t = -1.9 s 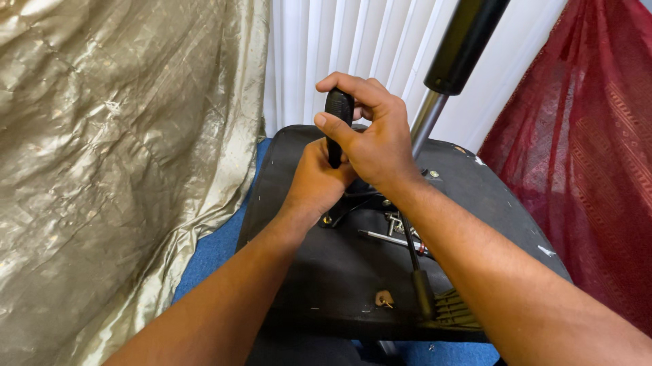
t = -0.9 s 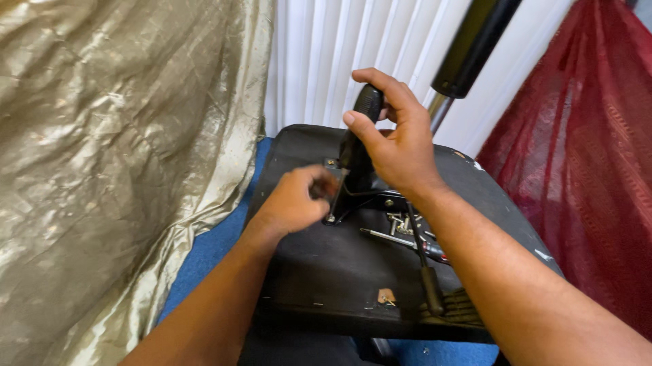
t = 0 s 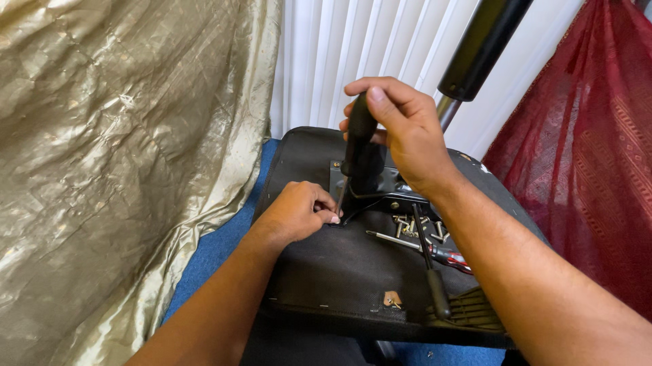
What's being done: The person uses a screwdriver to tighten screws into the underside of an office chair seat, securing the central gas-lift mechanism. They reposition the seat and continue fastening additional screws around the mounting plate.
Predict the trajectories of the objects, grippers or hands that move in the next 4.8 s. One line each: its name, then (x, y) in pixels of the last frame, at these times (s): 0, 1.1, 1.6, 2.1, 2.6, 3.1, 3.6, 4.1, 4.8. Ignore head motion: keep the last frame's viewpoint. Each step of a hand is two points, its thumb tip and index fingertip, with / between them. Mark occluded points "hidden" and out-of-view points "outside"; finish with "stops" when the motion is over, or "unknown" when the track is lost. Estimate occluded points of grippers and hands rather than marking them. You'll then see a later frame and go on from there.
black-handled screwdriver: (354, 147) (341, 167) (350, 172) (343, 175) (337, 182) (356, 165) (322, 182) (330, 177) (350, 176)
left hand: (336, 220)/(337, 212) (333, 227)/(335, 220) (333, 224)/(334, 217) (332, 222)/(337, 215) (341, 228)/(335, 219) (339, 227)/(337, 218) (335, 224)/(326, 220) (338, 224)/(331, 218) (340, 223)/(334, 214)
right hand: (371, 91)/(349, 88) (336, 113)/(325, 119) (354, 131)/(338, 143) (343, 124)/(332, 137) (336, 113)/(325, 129) (377, 91)/(365, 105) (303, 148)/(305, 164) (326, 116)/(314, 140) (369, 97)/(354, 116)

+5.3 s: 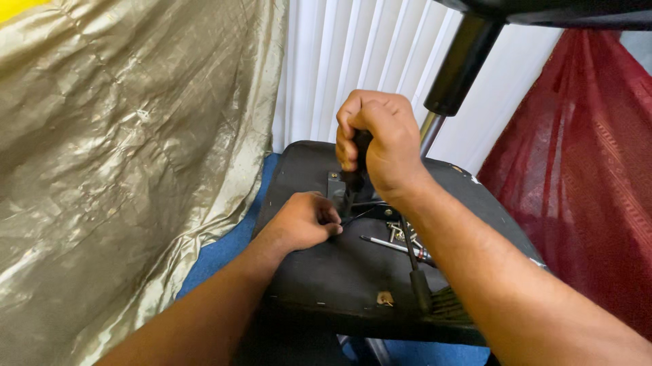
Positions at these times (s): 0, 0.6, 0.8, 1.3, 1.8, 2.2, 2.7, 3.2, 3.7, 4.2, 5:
black-handled screwdriver: (356, 173) (472, 192) (559, 268) (512, 279) (509, 289) (510, 305) (514, 298) (525, 194) (493, 183) (489, 193) (491, 195)
upturned black office chair seat with gas lift: (395, 232) (395, 232) (395, 232) (391, 233) (392, 223) stops
left hand: (338, 230)/(333, 225) (327, 229)/(328, 216) (323, 238)/(327, 218) (318, 238)/(326, 219) (318, 219)/(328, 200) (331, 197)/(347, 180) (420, 213)/(426, 203) (436, 235)/(449, 223) (442, 240)/(447, 236) (431, 256)/(445, 248) (432, 257)/(438, 251)
right hand: (359, 113)/(350, 136) (446, 206)/(455, 209) (499, 234)/(505, 233) (495, 276)/(525, 255) (493, 291)/(523, 269) (490, 317)/(523, 286) (487, 318)/(489, 281) (553, 109)/(513, 139) (526, 119)/(508, 145) (535, 116)/(516, 153) (541, 119)/(521, 157)

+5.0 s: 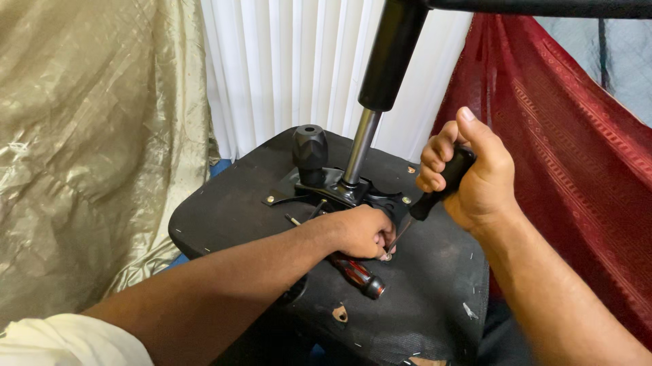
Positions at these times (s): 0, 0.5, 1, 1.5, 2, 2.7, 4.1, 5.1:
black-handled screwdriver: (432, 193) (424, 188) (426, 186) (447, 194) (419, 184) (423, 184) (453, 201) (438, 199)
right hand: (469, 111)/(455, 153) (449, 133)/(435, 148) (438, 152)/(425, 140) (466, 171)/(470, 138) (438, 134)/(430, 136) (438, 162)/(438, 128) (448, 170)/(481, 152) (458, 184)/(465, 152)

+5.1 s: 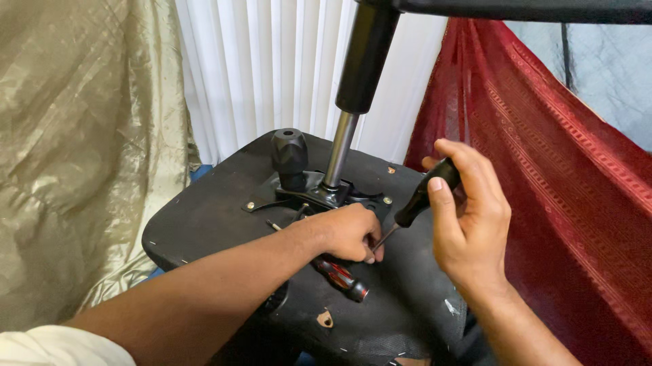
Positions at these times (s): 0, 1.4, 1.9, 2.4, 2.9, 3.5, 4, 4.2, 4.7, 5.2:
black-handled screwdriver: (420, 199) (410, 187) (430, 193) (430, 194) (416, 192) (427, 190) (418, 185) (421, 189) (424, 186) (427, 192)
left hand: (370, 261)/(378, 257) (365, 246)/(377, 251) (371, 255)/(382, 257) (370, 265)/(378, 252) (370, 267)/(376, 250) (369, 263)/(376, 251) (373, 263)/(385, 250) (370, 261)/(379, 252) (370, 252)/(383, 249) (368, 253)/(381, 248)
right hand: (437, 185)/(443, 152) (417, 151)/(420, 131) (451, 179)/(437, 149) (453, 169)/(448, 138) (424, 162)/(425, 134) (444, 169)/(441, 141) (427, 165)/(420, 132) (416, 169)/(422, 142) (418, 163)/(429, 130) (440, 169)/(448, 138)

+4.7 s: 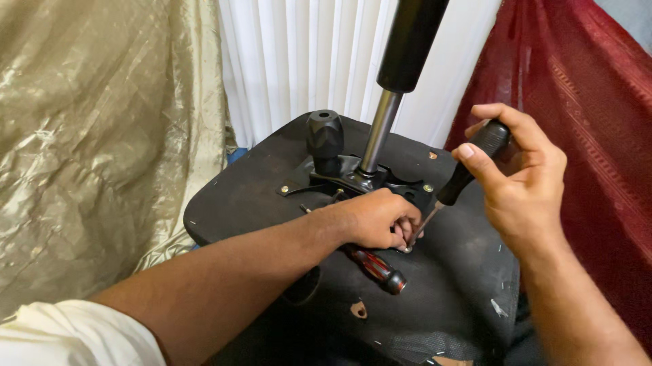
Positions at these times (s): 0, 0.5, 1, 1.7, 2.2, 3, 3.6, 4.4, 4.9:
black-handled screwdriver: (464, 175) (467, 181) (449, 180) (444, 182) (455, 179) (458, 178) (465, 178) (455, 179) (446, 177)
left hand: (399, 243)/(413, 240) (397, 244)/(412, 240) (397, 251)/(414, 242) (399, 252)/(419, 232) (397, 251)/(416, 236) (396, 238)/(415, 240) (398, 255)/(414, 246) (399, 246)/(406, 243) (398, 256)/(408, 243)
right hand: (460, 148)/(474, 112) (485, 155)/(497, 121) (468, 155)/(463, 121) (444, 150)/(448, 126) (460, 150)/(464, 116) (465, 154)/(469, 116) (486, 150)/(483, 113) (459, 151)/(462, 118) (456, 157)/(448, 116)

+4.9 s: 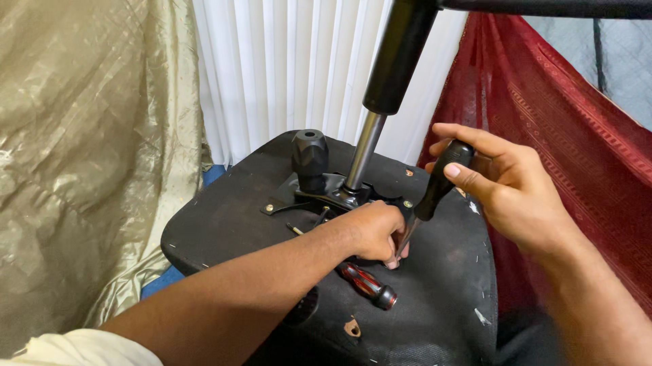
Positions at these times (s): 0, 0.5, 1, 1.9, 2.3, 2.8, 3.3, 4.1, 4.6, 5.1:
black-handled screwdriver: (436, 190) (445, 188) (440, 190) (449, 202) (440, 192) (434, 187) (444, 192) (444, 192) (439, 189) (433, 193)
right hand: (447, 172)/(438, 134) (468, 161)/(456, 129) (450, 169)/(451, 133) (442, 179)/(469, 149) (444, 171)/(448, 133) (449, 168)/(442, 126) (448, 164)/(463, 130) (454, 172)/(460, 133) (451, 167)/(452, 129) (430, 173)/(441, 136)

